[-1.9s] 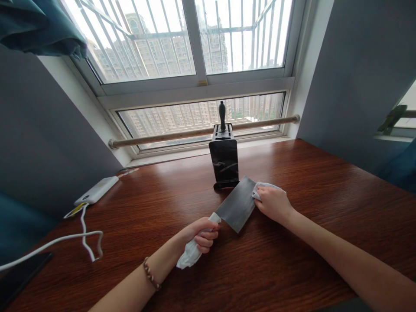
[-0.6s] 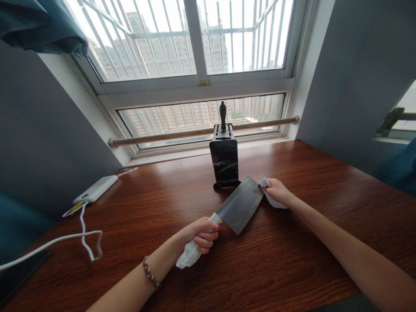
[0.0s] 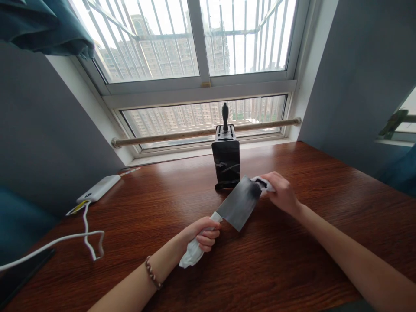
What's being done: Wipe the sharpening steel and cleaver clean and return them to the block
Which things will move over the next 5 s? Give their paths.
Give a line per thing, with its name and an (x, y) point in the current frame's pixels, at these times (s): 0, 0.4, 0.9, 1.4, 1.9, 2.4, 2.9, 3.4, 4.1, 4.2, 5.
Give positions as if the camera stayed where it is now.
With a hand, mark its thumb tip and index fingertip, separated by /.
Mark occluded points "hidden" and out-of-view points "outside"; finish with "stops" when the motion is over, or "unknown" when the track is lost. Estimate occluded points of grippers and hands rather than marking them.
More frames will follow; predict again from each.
white and black cloth: (263, 184) (254, 200) (260, 194) (246, 216) (261, 190) (263, 187) (261, 192) (256, 198) (262, 190) stops
right hand: (266, 187)/(258, 180) (257, 212)/(249, 211) (264, 201)/(261, 202) (253, 230)/(246, 233) (266, 199)/(257, 198) (269, 194)/(261, 191) (268, 198)/(263, 198) (262, 206)/(258, 206) (268, 196)/(263, 196) stops

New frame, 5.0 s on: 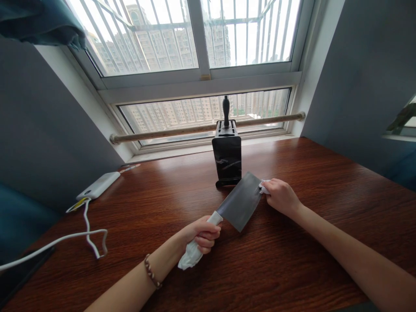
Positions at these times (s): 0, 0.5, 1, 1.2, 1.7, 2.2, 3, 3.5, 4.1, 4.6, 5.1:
white and black cloth: (264, 187) (255, 198) (244, 224) (244, 223) (259, 187) (262, 184) (255, 190) (259, 183) (272, 188) (274, 191) (276, 187)
left hand: (220, 230)/(213, 228) (219, 229)/(213, 227) (221, 227)/(214, 226) (222, 227)/(214, 227) (220, 232)/(212, 229) (220, 234)/(213, 229) (220, 236)/(216, 230) (221, 240)/(212, 236) (220, 236)/(216, 229) (220, 236)/(217, 229) (218, 233)/(212, 231)
right hand: (269, 192)/(264, 192) (260, 207)/(251, 205) (250, 235)/(236, 236) (249, 232)/(236, 235) (266, 193)/(254, 188) (267, 186)/(260, 182) (258, 203)/(243, 199) (265, 187)/(253, 179) (266, 180)/(265, 181) (265, 184)/(266, 182) (281, 170)/(274, 173)

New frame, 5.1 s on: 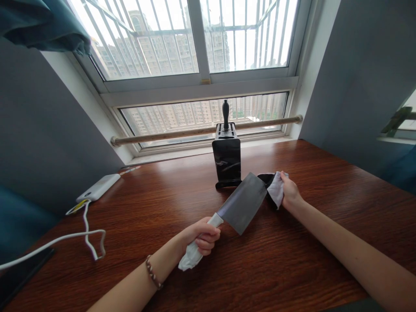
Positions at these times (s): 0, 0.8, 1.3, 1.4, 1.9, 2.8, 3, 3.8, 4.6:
white and black cloth: (275, 188) (270, 192) (267, 195) stops

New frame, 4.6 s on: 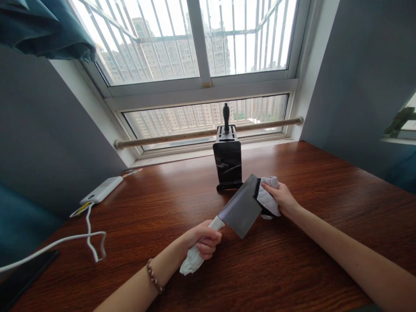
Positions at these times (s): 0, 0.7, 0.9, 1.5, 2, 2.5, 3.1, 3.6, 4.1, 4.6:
cleaver with white-wrapped handle: (232, 214) (232, 213) (232, 213) (232, 210) (231, 210) (233, 211) (238, 216) (236, 220) (235, 214) (232, 199)
white and black cloth: (267, 197) (267, 198) (266, 199) (254, 229) (262, 213) (272, 195) (283, 178) (274, 190) (277, 192) (273, 191)
left hand: (220, 237)/(214, 234) (220, 236)/(215, 233) (220, 236)/(215, 232) (221, 235)/(216, 230) (219, 237)/(214, 231) (221, 237)/(216, 232) (221, 243)/(217, 236) (222, 245)/(218, 238) (202, 208)/(217, 235) (227, 224)/(229, 230)
right hand: (262, 184)/(262, 185) (264, 183)/(264, 186) (262, 186)/(264, 186) (246, 217)/(247, 211) (253, 203)/(255, 198) (263, 185)/(267, 182) (278, 168)/(280, 168) (271, 180)/(268, 180) (270, 180)/(268, 181) (274, 177)/(271, 176)

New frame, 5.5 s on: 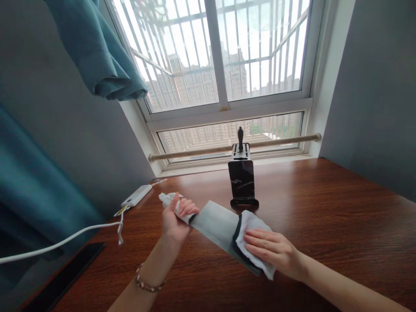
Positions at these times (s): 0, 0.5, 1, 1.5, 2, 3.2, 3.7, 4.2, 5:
cleaver with white-wrapped handle: (211, 225) (183, 142) (212, 124) (219, 125) (223, 125) (231, 126) (232, 133) (235, 137) (235, 137)
white and black cloth: (254, 243) (258, 241) (256, 249) (257, 246) (257, 247) (257, 245) (257, 246) (270, 213) (258, 230)
left hand: (181, 194)/(177, 210) (131, 131)/(136, 144) (190, 114)/(189, 125) (203, 116)/(199, 126) (209, 113)/(205, 123) (236, 127)/(237, 133) (236, 129)/(239, 138) (236, 162)/(227, 156) (250, 217)/(255, 220)
right hand: (261, 256)/(246, 249) (258, 243)/(248, 243) (255, 260)/(251, 258) (255, 262)/(249, 254) (256, 260)/(249, 255) (256, 256)/(249, 252) (254, 261)/(247, 254) (279, 198)/(261, 204) (268, 228)/(264, 229)

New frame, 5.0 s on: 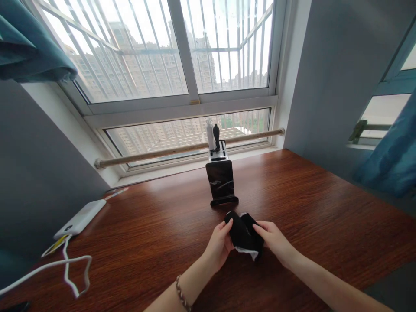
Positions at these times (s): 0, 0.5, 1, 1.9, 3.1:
white and black cloth: (244, 235) (295, 189) (311, 229) (320, 224) (320, 224)
black knife block: (221, 176) (221, 176) (221, 176) (224, 174) (286, 158)
left hand: (234, 220)/(238, 221) (231, 221)/(234, 217) (234, 222)/(238, 218) (219, 213)/(214, 193) (230, 221)/(223, 198)
right hand: (252, 227)/(247, 228) (307, 188)/(299, 183) (310, 235)/(300, 215) (214, 189)/(239, 172) (282, 166)/(308, 154)

